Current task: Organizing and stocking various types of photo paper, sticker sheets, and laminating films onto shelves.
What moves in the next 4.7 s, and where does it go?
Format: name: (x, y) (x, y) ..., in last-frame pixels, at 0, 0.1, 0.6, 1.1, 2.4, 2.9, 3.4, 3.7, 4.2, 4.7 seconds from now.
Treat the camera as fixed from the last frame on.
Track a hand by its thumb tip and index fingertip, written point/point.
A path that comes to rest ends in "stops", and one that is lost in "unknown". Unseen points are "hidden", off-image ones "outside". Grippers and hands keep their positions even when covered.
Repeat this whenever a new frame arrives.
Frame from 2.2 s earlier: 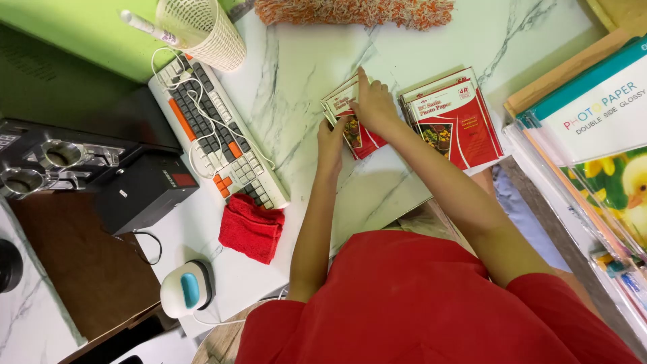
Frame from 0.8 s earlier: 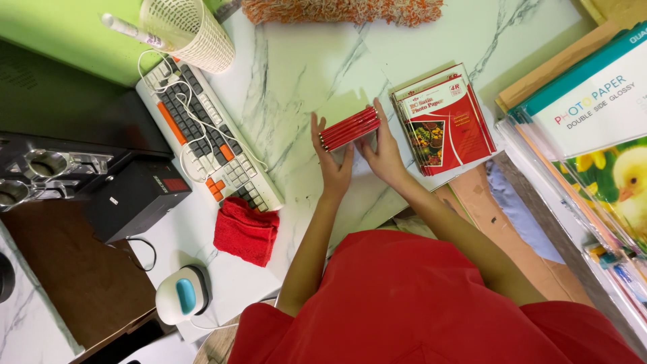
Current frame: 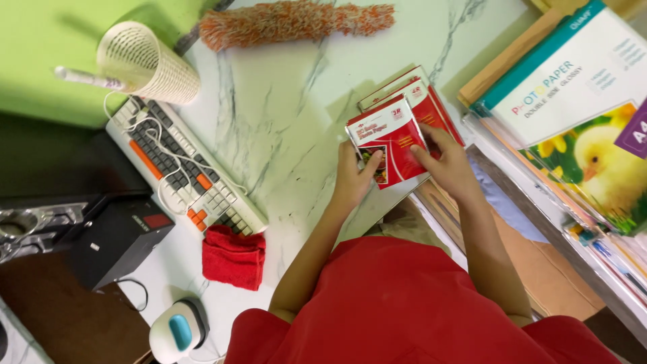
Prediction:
bunch of small red 3R photo paper packs: (388, 142) (403, 139) (414, 136) (419, 142) (404, 116) stops
teal and white A4 photo paper pack: (581, 116) (581, 116) (581, 116) (581, 116) (581, 116) (581, 116) (568, 129) (568, 131) (566, 131) (574, 128)
left hand: (379, 154)/(364, 140) (395, 154)/(377, 134) (409, 159)/(386, 131) (419, 155)/(404, 120) outside (562, 168)/(562, 149) (480, 84)/(463, 95) (482, 77)/(458, 103) (482, 86)/(453, 103) (492, 82)/(470, 99)
right hand: (414, 149)/(418, 125) (430, 144)/(432, 122) (443, 136)/(450, 116) (453, 165)/(469, 132) outside (562, 244)/(584, 215) (524, 171)/(548, 135) (518, 172)/(544, 136) (516, 166)/(547, 134) (520, 164)/(551, 133)

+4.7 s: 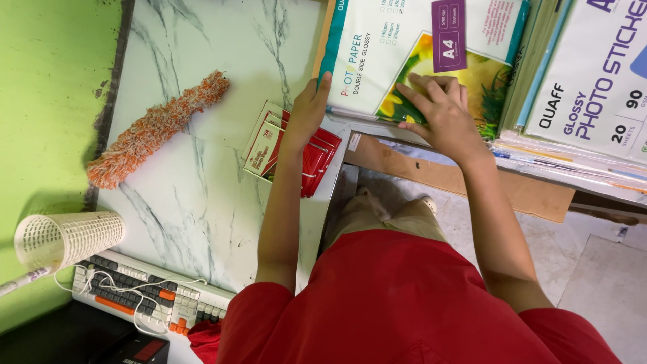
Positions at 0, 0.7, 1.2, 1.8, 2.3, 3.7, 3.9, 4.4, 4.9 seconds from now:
teal and white A4 photo paper pack: (423, 57) (425, 52) (403, 57) (369, 23) (412, 8) outside outside outside outside
left hand: (325, 74)/(328, 90) (306, 72)/(324, 72) (374, 86)/(370, 72) (330, 90)/(330, 53) (345, 65)/(318, 6) (493, 39)/(480, 31) (564, 12)/(545, 12) outside outside
right hand: (398, 128)/(400, 85) (415, 122)/(415, 87) (395, 121)/(399, 82) outside (496, 0)/outside outside outside outside outside

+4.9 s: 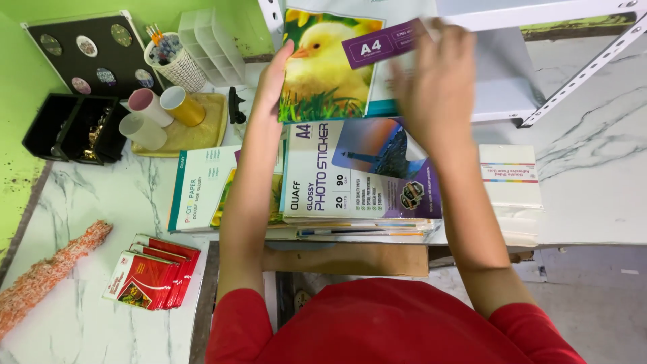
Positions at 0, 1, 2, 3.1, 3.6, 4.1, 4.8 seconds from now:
teal and white A4 photo paper pack: (356, 42) (347, 7) outside hidden hidden hidden hidden
pair of thick teal and white A4 photo paper packs: (217, 189) (217, 189) (217, 189) (217, 189) (217, 189) (214, 202) (201, 197)
left hand: (291, 42)/(313, 46) (333, 75)/(327, 35) (328, 36)/(327, 8) (240, 242)/(217, 238) (236, 241)/(231, 230) (228, 236)/(234, 230) (226, 215)/(210, 210)
right hand: (392, 68)/(425, 27) (342, 79)/(334, 45) (350, 34)/(338, 7) (253, 251)/(240, 216) (258, 235)/(246, 210) (250, 234)/(243, 213) (251, 227)/(245, 209)

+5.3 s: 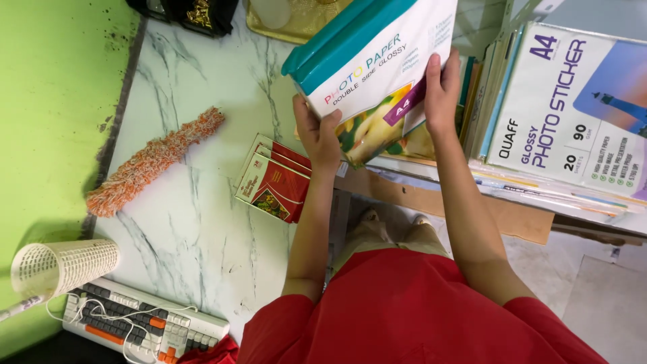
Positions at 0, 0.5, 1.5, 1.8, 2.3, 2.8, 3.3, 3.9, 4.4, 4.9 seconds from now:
pair of thick teal and white A4 photo paper packs: (376, 76) (390, 66) (392, 73) (392, 78) (397, 85) (406, 84) (396, 75) (397, 77) (386, 70) (369, 60)
left hand: (334, 111)/(317, 93) (317, 115)/(284, 88) (331, 96)/(305, 77) (329, 104)/(289, 81) (293, 93)/(294, 74) (308, 70)/(309, 56) (294, 35)/(288, 49) (283, 93)/(304, 63) (322, 106)/(308, 78) (318, 106)/(312, 91)
right hand: (431, 57)/(430, 50) (437, 80)/(451, 57) (426, 93)/(436, 73) (426, 94)/(435, 71) (431, 93)/(437, 70) (436, 92)/(438, 71) (432, 91)/(429, 75) (431, 90)/(428, 75) (428, 89)/(433, 70) (422, 92)/(428, 76)

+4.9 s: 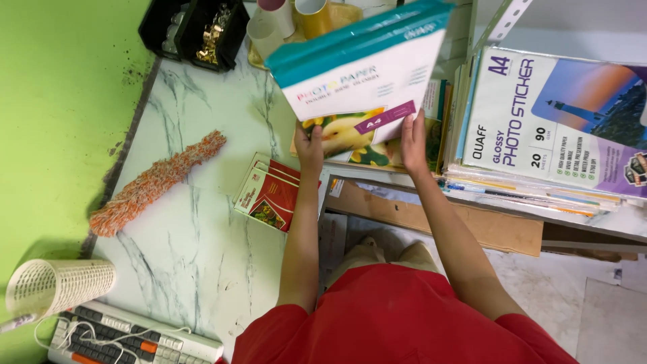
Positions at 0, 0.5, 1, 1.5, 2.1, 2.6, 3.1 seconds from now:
pair of thick teal and white A4 photo paper packs: (359, 83) (362, 82) (516, 81) outside outside outside outside
left hand: (317, 125)/(313, 114) (307, 110)/(315, 102) (426, 88)/(432, 83) outside outside outside outside
right hand: (410, 114)/(415, 101) (431, 138)/(431, 143) (582, 159)/(573, 150) outside outside outside outside

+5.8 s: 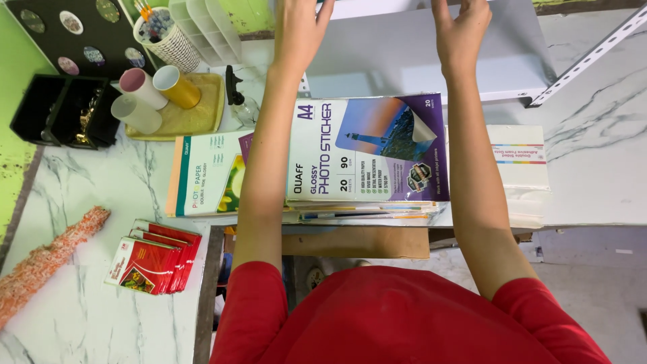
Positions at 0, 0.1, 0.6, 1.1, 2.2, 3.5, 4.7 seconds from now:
thin teal and white A4 photo paper pack: (224, 174) (224, 174) (224, 174) (224, 174) (212, 187) (182, 171) (446, 100)
right hand: outside/(450, 6) (422, 12)/outside (282, 154)/(272, 134) (246, 228)/(232, 197) (237, 217)/(227, 196) (262, 161)/(260, 158) (519, 130)/(512, 108)

